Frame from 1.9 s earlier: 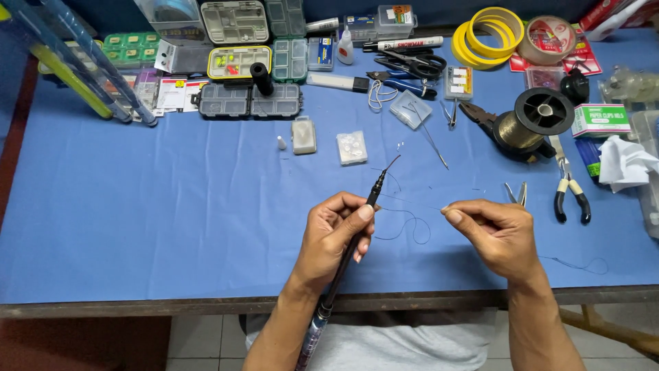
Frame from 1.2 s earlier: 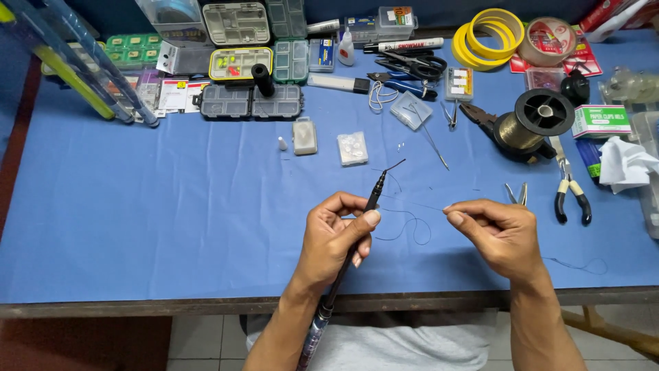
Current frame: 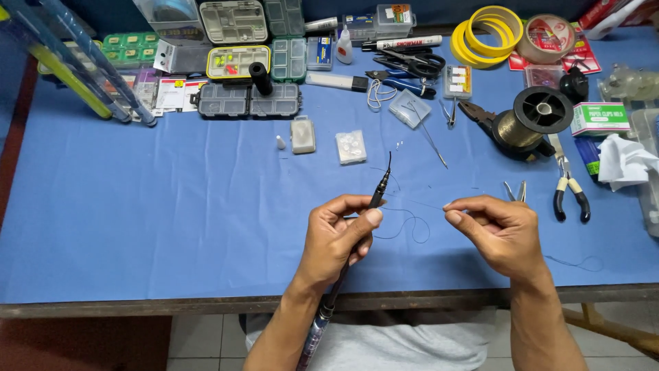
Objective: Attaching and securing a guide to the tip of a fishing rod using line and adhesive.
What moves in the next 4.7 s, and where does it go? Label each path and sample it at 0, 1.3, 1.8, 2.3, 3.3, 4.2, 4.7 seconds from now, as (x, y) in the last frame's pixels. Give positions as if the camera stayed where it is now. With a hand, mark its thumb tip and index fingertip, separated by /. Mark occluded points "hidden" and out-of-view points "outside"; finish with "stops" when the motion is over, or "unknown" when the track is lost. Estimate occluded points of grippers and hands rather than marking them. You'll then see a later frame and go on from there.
left hand: (377, 214)/(381, 203) (377, 214)/(385, 216) (376, 211)/(381, 213) (376, 214)/(388, 223) (373, 213)/(386, 212) (381, 221)/(374, 221) (374, 217)/(382, 220)

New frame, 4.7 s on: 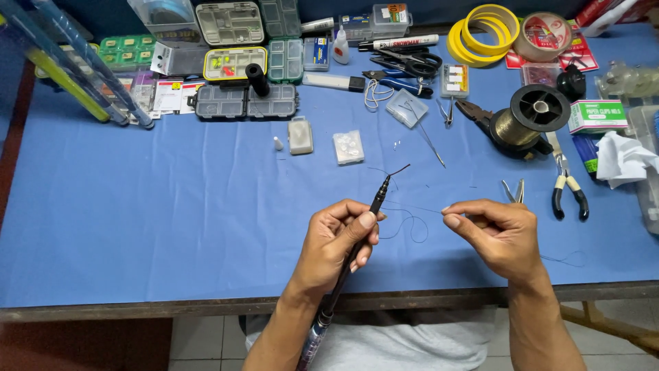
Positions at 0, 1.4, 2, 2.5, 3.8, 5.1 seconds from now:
left hand: (371, 217)/(379, 220) (373, 215)/(385, 218) (379, 219)/(388, 222) (389, 225)/(376, 196) (384, 220)/(382, 195) (389, 228)/(379, 210)

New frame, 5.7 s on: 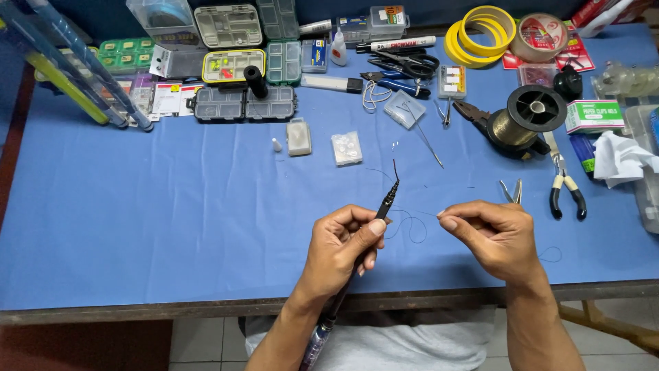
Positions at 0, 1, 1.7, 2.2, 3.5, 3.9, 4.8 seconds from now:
black telescopic fishing rod: (356, 268) (358, 268) (345, 266) (341, 265) (342, 266) (339, 265) (335, 267)
thin dark wrapping thread: (438, 215) (437, 214) (429, 208) (420, 202) (391, 196) (439, 172) (454, 253)
left hand: (381, 224)/(385, 226) (389, 227)/(382, 198) (376, 218)/(373, 194) (371, 218)/(367, 194) (372, 218)/(370, 194) (369, 216)/(365, 192) (366, 216)/(364, 192)
right hand: (444, 221)/(443, 217) (443, 219)/(443, 216) (455, 209)/(435, 177) (423, 196)/(418, 204) (390, 199)/(388, 186) (442, 166)/(450, 170) unknown

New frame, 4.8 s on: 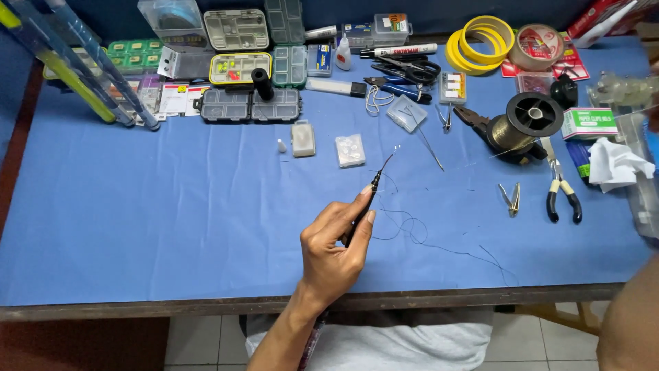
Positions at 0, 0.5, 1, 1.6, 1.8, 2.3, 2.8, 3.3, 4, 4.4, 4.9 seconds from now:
black telescopic fishing rod: (339, 262) (342, 263) (344, 263) (347, 261) (347, 261) (350, 262) (351, 263) (347, 262) (349, 263) stops
thin dark wrapping thread: (453, 250) (453, 250) (453, 250) (453, 250) (453, 250) (399, 184) (405, 178) (416, 173) stops
left hand: (369, 213)/(368, 189) (372, 216)/(369, 192) (374, 217)/(373, 192) (375, 214)/(374, 190) (375, 215)/(375, 191) (378, 214)/(378, 190) (381, 218)/(381, 192) (383, 224)/(380, 196) (370, 221)/(375, 192) (377, 222)/(370, 219) (371, 218)/(382, 224)

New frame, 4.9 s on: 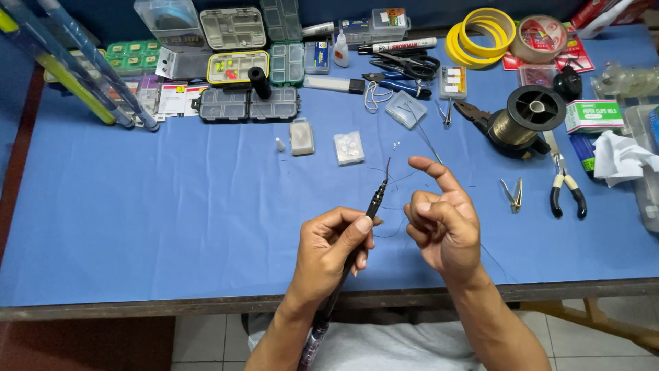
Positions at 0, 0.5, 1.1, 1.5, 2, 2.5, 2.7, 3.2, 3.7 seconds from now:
black telescopic fishing rod: (347, 266) (344, 266) (346, 266) (346, 266) (346, 267) (337, 265) stops
thin dark wrapping thread: (415, 172) (415, 171) (415, 167) (412, 170) (410, 176) (461, 232) (454, 241) (454, 241) (414, 193)
left hand: (366, 219)/(377, 225) (368, 220)/(372, 223) (369, 219)/(376, 224) (381, 227)/(370, 201) (376, 221)/(374, 196) (367, 215)/(365, 192) stops
right hand: (421, 209)/(412, 159) (422, 209)/(414, 159) (422, 208)/(414, 159) (420, 206)/(410, 161) (416, 204)/(408, 170) (474, 221)/(470, 243) (507, 200)/(515, 233) (458, 175)/(456, 159) (407, 176)/(408, 185)

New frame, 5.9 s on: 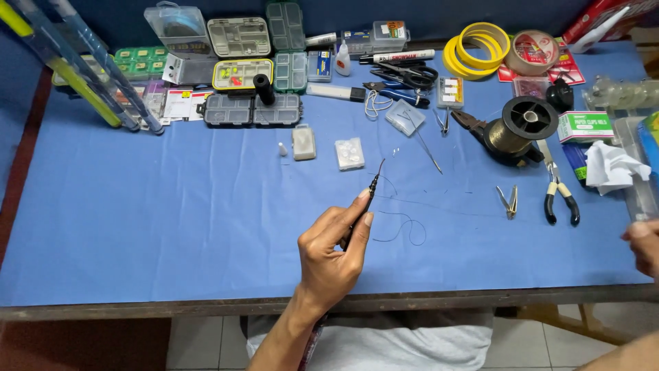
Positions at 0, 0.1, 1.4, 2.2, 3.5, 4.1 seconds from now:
thin dark wrapping thread: (474, 214) (458, 219) (433, 216) (438, 217) stops
left hand: (367, 217)/(366, 193) (367, 217)/(365, 193) (369, 219)/(367, 196) (371, 219)/(368, 195) (360, 219)/(365, 190) (371, 223)/(373, 224)
right hand: (614, 224)/(608, 228) (599, 217)/(599, 209) (442, 221)/(437, 223) (446, 225)/(445, 220) stops

